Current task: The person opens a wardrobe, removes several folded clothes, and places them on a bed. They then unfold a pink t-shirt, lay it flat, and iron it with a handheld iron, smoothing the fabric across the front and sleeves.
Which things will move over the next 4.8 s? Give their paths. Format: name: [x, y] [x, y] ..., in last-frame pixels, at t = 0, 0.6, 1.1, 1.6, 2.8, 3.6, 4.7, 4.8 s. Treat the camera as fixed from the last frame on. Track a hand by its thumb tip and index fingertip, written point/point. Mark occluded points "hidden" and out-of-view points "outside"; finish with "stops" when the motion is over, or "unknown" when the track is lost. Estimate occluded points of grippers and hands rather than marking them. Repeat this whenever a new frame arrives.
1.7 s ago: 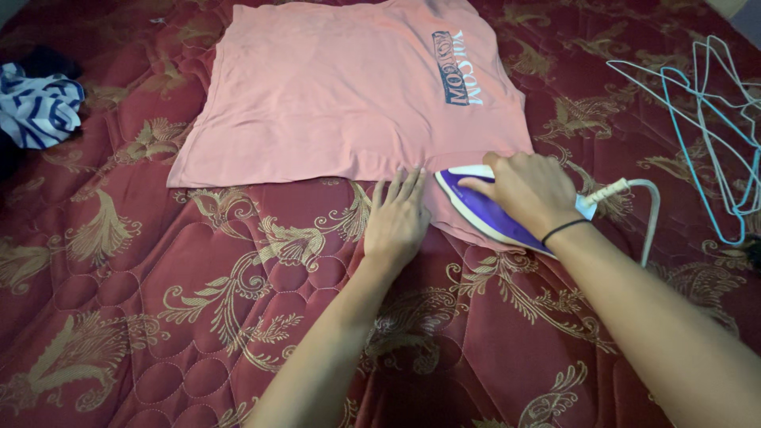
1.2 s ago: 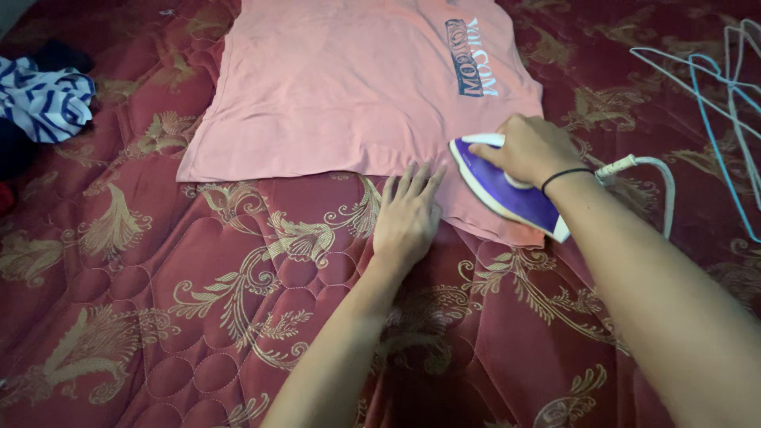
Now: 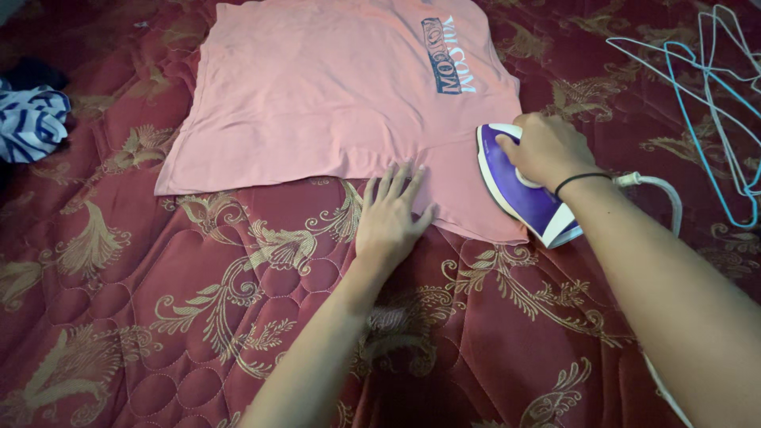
purple and white iron: [526, 188] [524, 224] [499, 176] [513, 198] [501, 168] [483, 157] [480, 148] [479, 155]
left hand: [434, 208]/[419, 165] [434, 196]/[432, 151] [436, 194]/[426, 152] [437, 194]/[421, 151] [367, 181]/[371, 147] [309, 131]/[302, 112] [278, 150]/[266, 127] [328, 174]/[324, 142]
right hand: [499, 143]/[515, 141] [487, 183]/[501, 177] [473, 132]/[493, 127] [472, 160]/[487, 162] [462, 138]/[481, 141] [445, 128]/[463, 123] [439, 121]/[458, 116] [435, 134]/[452, 126]

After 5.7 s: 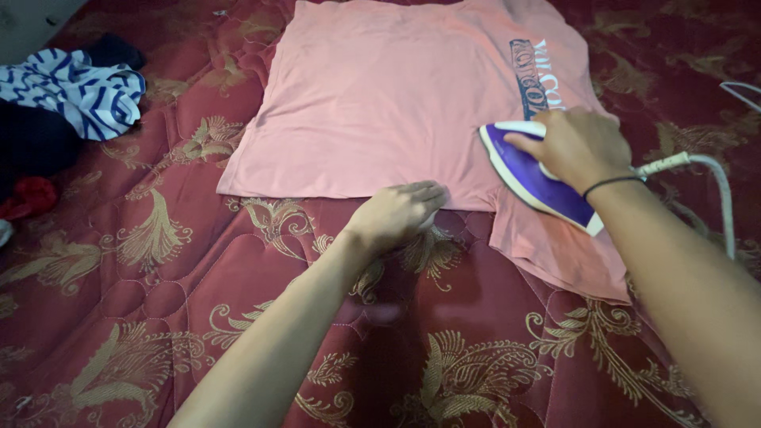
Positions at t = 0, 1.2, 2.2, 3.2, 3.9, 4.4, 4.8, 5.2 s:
purple and white iron: [541, 176] [523, 202] [550, 235] [576, 192] [592, 219] [595, 219] [600, 265] [593, 275]
left hand: [430, 213]/[441, 196] [464, 207]/[448, 160] [489, 208]/[480, 164] [489, 206]/[486, 168] [488, 212]/[495, 173] [494, 231]/[499, 196] [484, 235]/[492, 197] [488, 238]/[489, 200]
right hand: [506, 142]/[535, 137] [492, 168]/[522, 161] [519, 192]/[536, 182] [555, 149]/[569, 142] [571, 174]/[588, 167] [560, 169]/[584, 172] [548, 229]/[566, 228] [541, 241]/[563, 238]

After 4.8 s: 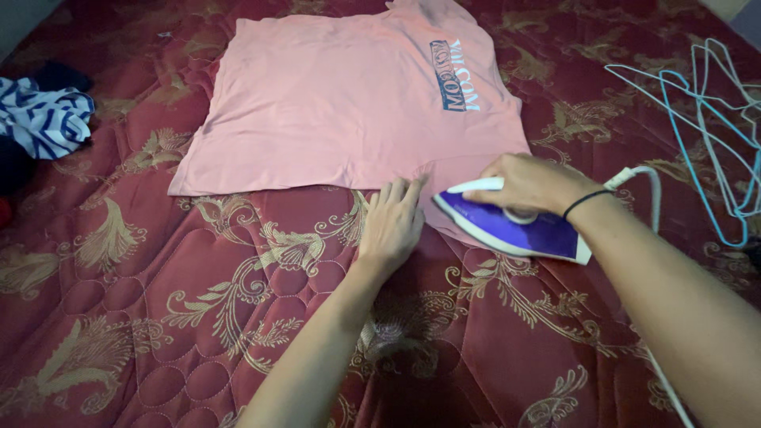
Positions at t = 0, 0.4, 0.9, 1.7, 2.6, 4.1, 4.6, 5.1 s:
purple and white iron: [514, 224] [505, 232] [511, 230] [510, 214] [527, 217] [504, 173] [513, 188] [572, 179]
left hand: [418, 211]/[422, 177] [423, 214]/[421, 180] [419, 219]/[424, 181] [439, 197]/[438, 159] [442, 196]/[441, 160] [446, 192]/[442, 153] [443, 188]/[431, 152] [442, 188]/[430, 151]
right hand: [467, 198]/[486, 197] [459, 207]/[481, 204] [461, 209]/[476, 198] [478, 174]/[499, 168] [498, 171]/[504, 162] [484, 134]/[501, 131] [479, 154]/[491, 152] [530, 140]/[549, 137]

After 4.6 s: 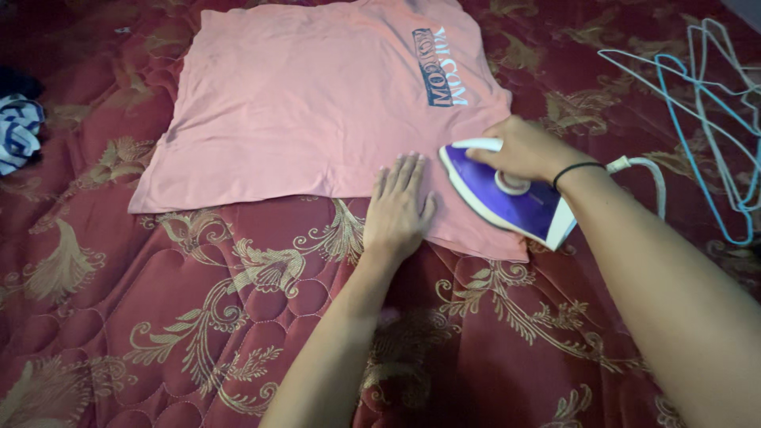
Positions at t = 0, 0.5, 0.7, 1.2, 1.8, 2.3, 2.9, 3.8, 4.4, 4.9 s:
purple and white iron: [509, 194] [573, 184] [604, 103] [644, 106] [644, 110] [635, 133] [619, 141] stops
pink printed t-shirt: [335, 106] [335, 106] [335, 106] [335, 106] [335, 106] [335, 106] [335, 106] [329, 113] [332, 139] [323, 137]
left hand: [432, 195]/[419, 155] [432, 195]/[418, 154] [433, 195]/[419, 155] [431, 198]/[420, 158] [376, 198]/[367, 159] [365, 204]/[357, 166] [201, 179]/[171, 169] [141, 204]/[108, 184] [130, 246]/[76, 211] [357, 263]/[351, 231]
right hand: [471, 156]/[484, 152] [526, 140]/[546, 135] [622, 76]/[643, 74] [641, 123]/[655, 113] [636, 143]/[644, 129] [628, 169]/[635, 168] [536, 203]/[556, 197] [521, 204]/[533, 202] [547, 252]/[561, 244] [626, 162]/[638, 159]

